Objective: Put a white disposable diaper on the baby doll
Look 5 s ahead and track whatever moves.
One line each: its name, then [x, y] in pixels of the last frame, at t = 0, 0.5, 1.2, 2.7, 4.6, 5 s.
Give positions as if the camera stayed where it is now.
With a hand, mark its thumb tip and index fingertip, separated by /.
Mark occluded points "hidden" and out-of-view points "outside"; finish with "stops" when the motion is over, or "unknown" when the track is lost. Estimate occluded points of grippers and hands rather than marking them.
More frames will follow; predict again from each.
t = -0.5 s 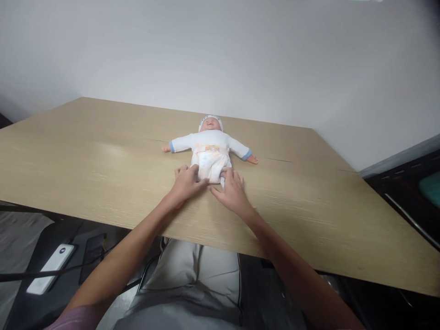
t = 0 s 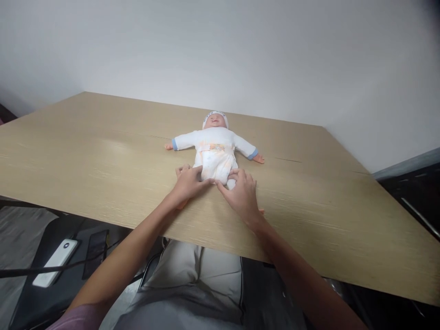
left hand: [216, 179]/[205, 178] [213, 179]/[204, 181] [208, 165]/[204, 174] [202, 160]/[201, 165] [201, 164]/[200, 168] [199, 164]/[196, 161]
right hand: [218, 180]/[227, 177] [216, 181]/[223, 183] [223, 174]/[227, 182] [231, 167]/[226, 167] [229, 175]/[227, 174] [227, 175]/[230, 175]

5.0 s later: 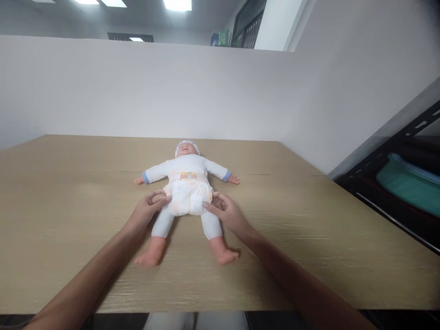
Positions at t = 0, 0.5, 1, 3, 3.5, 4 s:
baby doll in white outfit: [187, 170] [187, 170] [189, 170] outside outside outside
white disposable diaper: [188, 195] [189, 195] [190, 197] outside outside outside
left hand: [171, 197]/[170, 193] [158, 187]/[153, 182] [164, 175]/[164, 165] outside outside outside
right hand: [203, 203]/[208, 202] [221, 184]/[222, 181] [212, 172]/[211, 162] outside [233, 311]/[226, 308] [228, 313]/[221, 316]

